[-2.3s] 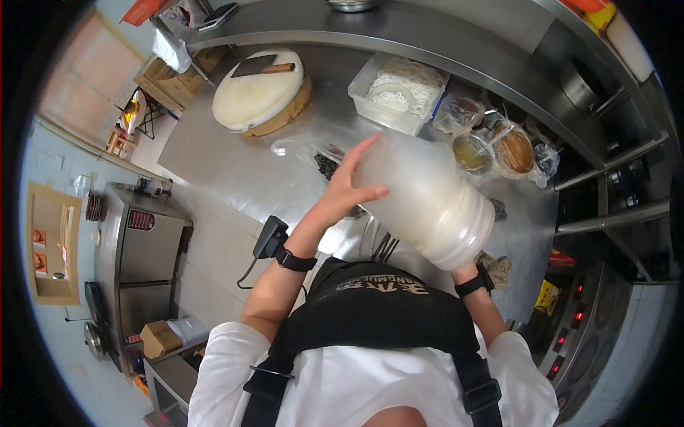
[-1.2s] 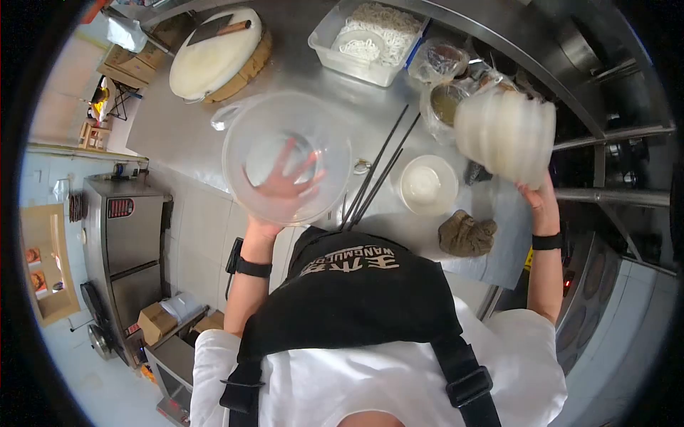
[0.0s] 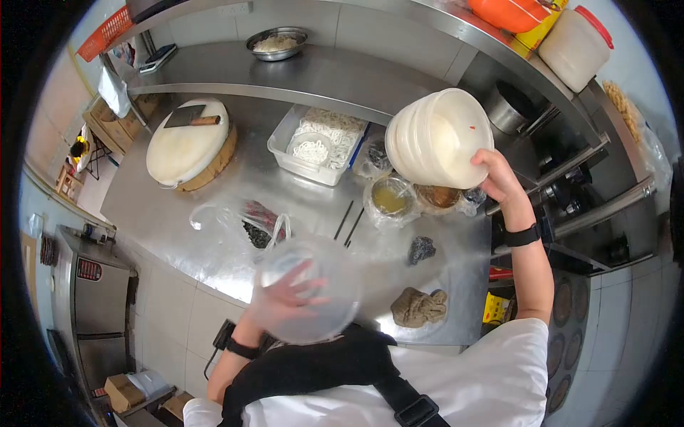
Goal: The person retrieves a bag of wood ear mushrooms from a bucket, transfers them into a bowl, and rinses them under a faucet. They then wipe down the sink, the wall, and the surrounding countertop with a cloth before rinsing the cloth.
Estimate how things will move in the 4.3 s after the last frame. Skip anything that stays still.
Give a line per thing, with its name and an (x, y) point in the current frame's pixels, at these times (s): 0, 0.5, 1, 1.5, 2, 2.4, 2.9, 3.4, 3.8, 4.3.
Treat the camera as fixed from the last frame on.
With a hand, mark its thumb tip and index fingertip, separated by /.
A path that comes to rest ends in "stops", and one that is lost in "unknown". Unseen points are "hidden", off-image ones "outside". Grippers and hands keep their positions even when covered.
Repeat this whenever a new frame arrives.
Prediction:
clear plastic bowl: (308, 290) (380, 282) stops
stack of white plastic bowls: (439, 139) (403, 209) (343, 288) (332, 293) (320, 299) (344, 296) (381, 263) (452, 112) (466, 76) (410, 89)
left hand: (260, 258)/(306, 257) (333, 260)/(342, 260) (292, 259)/(333, 259) (286, 268)/(332, 264) unknown
right hand: (473, 159)/(458, 146) (443, 212)/(428, 195) (376, 251)/(367, 242) (352, 244)/(373, 224) (353, 242)/(373, 227) (430, 230)/(413, 221) (481, 258)/(462, 238) (486, 138)/(473, 132) (486, 84)/(478, 87) (265, 237)/(255, 230)

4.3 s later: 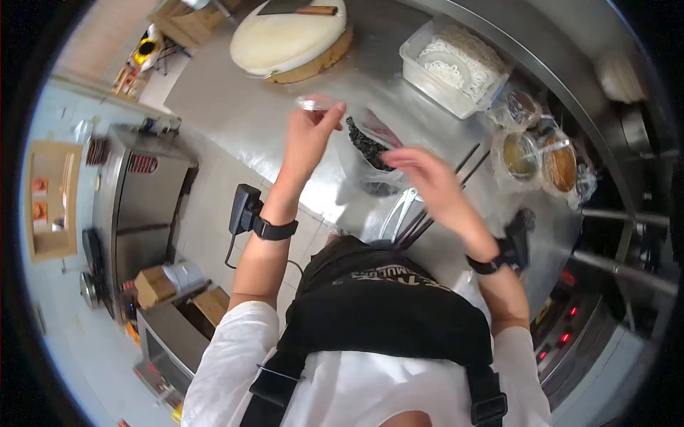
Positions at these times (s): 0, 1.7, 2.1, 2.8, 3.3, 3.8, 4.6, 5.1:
plastic bag of wood ear mushrooms: (369, 152) (350, 188) (353, 185) (383, 182) (348, 173) (345, 178) (348, 184) (389, 218)
left hand: (343, 110)/(337, 111) (304, 197)/(330, 144) (318, 178)/(339, 131) (339, 192)/(365, 143) (306, 176)/(331, 114) (305, 169)/(330, 118) (304, 158)/(328, 111) (379, 174)/(396, 117)
right hand: (409, 165)/(397, 152) (358, 189)/(363, 166) (367, 188)/(367, 166) (344, 192)/(340, 159) (364, 186)/(359, 153) (360, 171)/(363, 152) (349, 171)/(351, 157) (378, 174)/(376, 163)

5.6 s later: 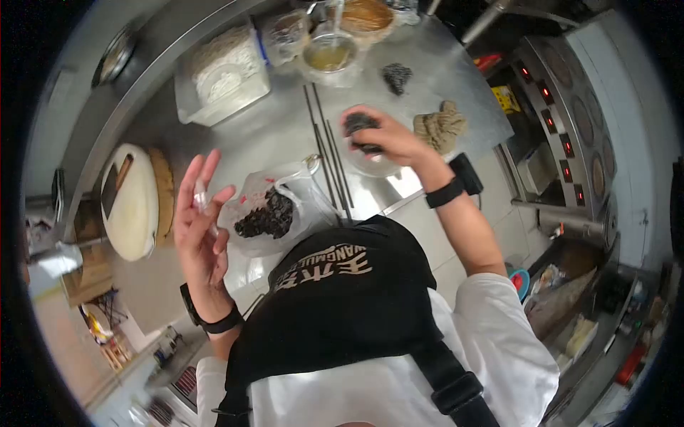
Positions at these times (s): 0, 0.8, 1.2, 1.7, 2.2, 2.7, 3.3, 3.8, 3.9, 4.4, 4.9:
plastic bag of wood ear mushrooms: (269, 211) (265, 223) (284, 216) (295, 221) (297, 212) (299, 211) (276, 172) (305, 191) (305, 196) (214, 156) (233, 225)
left hand: (214, 204)/(200, 159) (191, 236)/(177, 203) (190, 263)/(176, 227) (191, 296)/(175, 263) (195, 295)/(176, 262) (190, 283)/(171, 251) (137, 290)/(112, 262) (166, 281)/(189, 250) (177, 292)/(192, 268) (125, 274)/(127, 264) (228, 352)/(223, 351)
right hand: (352, 139)/(341, 124) (378, 127)/(380, 124) (313, 138)/(305, 141) (277, 210)/(266, 202) (303, 155)/(299, 159) (282, 198)/(268, 200) (169, 257)/(147, 262) (96, 134)/(100, 149) (137, 108)/(135, 119) (223, 295)/(227, 294) (252, 368)/(225, 356)

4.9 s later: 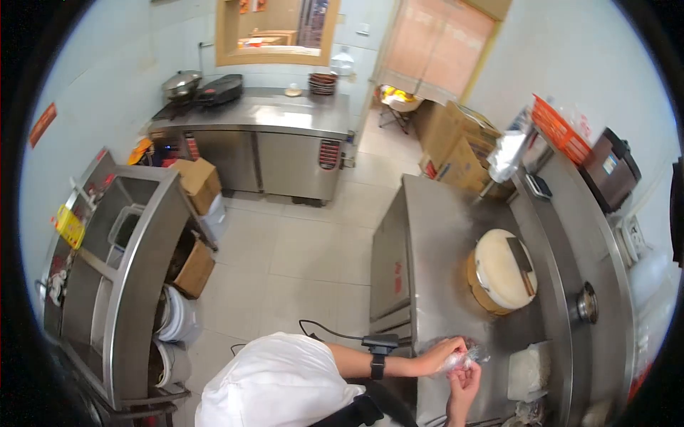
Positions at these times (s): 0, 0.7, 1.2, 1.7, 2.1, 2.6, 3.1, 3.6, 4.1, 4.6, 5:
plastic bag of wood ear mushrooms: (457, 357) (334, 400) outside outside outside outside outside hidden hidden hidden hidden
left hand: (458, 357)/(459, 353) outside outside unknown
right hand: (451, 377)/(467, 361) outside outside unknown

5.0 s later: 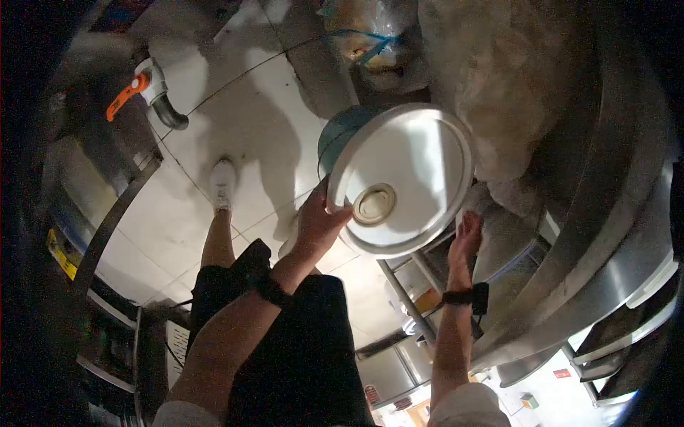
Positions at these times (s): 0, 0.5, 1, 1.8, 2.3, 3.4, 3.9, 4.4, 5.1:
blue bucket: (344, 139) (355, 132) (360, 128) (394, 144) (390, 130) (401, 135) (403, 137) (401, 135) (405, 143)
white bucket lid: (401, 180) (401, 177) (408, 180) (447, 170) (446, 160) (443, 176) (450, 166) (438, 111) (443, 117)
large translucent plastic sack: (500, 85) (500, 85) (521, 86) (541, 78) (539, 108) (538, 126) (555, 106) (533, 113) (535, 114)
left hand: (350, 207)/(341, 190) (354, 209)/(334, 167) (354, 214)/(343, 191) (418, 203)/(385, 168) (422, 169)/(387, 133) (430, 188)/(405, 156) (477, 181)/(488, 168) (441, 167)/(444, 154) (452, 164)/(434, 138)
right hand: (477, 218)/(468, 205) (497, 179)/(477, 164) (503, 189)/(518, 190) (511, 226)/(516, 228) (499, 221)/(496, 206) (496, 231)/(485, 205) (529, 216)/(534, 208) (477, 210)/(476, 196) (497, 253)/(494, 238)

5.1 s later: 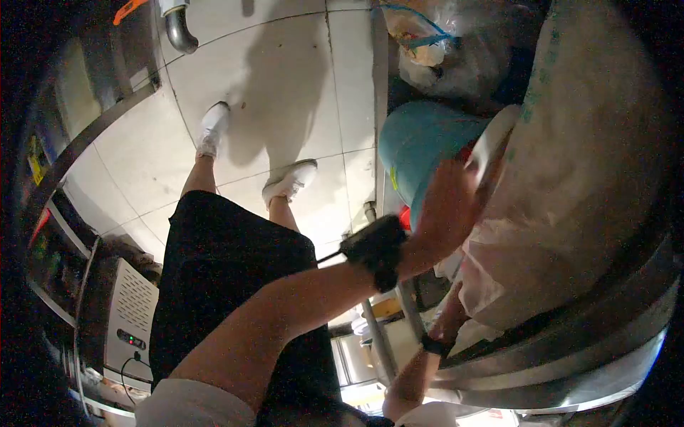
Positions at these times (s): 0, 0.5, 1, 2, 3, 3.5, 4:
clear plastic bowl: hidden hidden hidden hidden (160, 410) (161, 402) outside
blue bucket: (425, 152) (438, 139) (444, 138) stops
white bucket lid: (492, 147) hidden hidden hidden hidden (379, 383) (379, 383)
brown cloth: hidden hidden hidden outside (153, 426) (138, 404) hidden
large translucent plastic sack: (566, 176) (573, 142) (543, 158) hidden hidden hidden hidden
left hand: (479, 198)/(473, 165) (472, 211)/(445, 163) (414, 213)/(405, 187) outside (171, 414)/(173, 408) (165, 398)/(168, 394) outside
right hand: (479, 291)/(480, 275) (476, 247)/(474, 230) (451, 247)/(445, 228) (235, 343)/(241, 332) (138, 393)/(141, 394) (122, 377)/(123, 378) outside/(215, 424)

